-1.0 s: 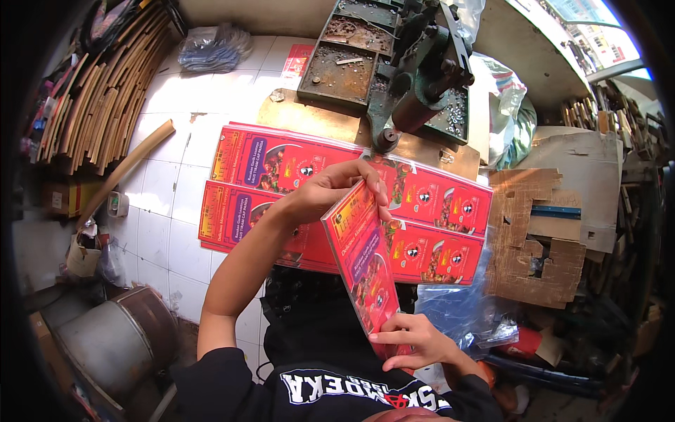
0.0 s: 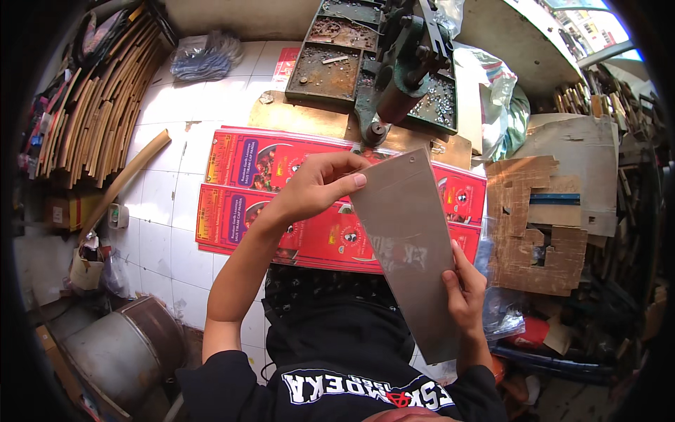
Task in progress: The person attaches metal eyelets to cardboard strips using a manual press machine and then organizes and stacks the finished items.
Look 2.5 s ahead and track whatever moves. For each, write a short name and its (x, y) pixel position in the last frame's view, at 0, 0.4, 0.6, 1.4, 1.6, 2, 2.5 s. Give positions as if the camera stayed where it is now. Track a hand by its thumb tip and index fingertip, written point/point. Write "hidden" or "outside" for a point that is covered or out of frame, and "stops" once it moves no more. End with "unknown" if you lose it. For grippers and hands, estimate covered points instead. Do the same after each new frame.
red printed cardboard strip bundle with grey back: (411, 249) (402, 244) (400, 240) (403, 227) stops
left hand: (361, 181)/(371, 173) (353, 159)/(377, 154) (354, 152)/(382, 147) (376, 136)/(372, 141) (373, 135)/(369, 138) (374, 133)/(368, 135) (372, 136)/(371, 125)
right hand: (446, 272)/(453, 243) (434, 250)/(432, 219) (433, 245)/(429, 215) (433, 230)/(430, 201) stops

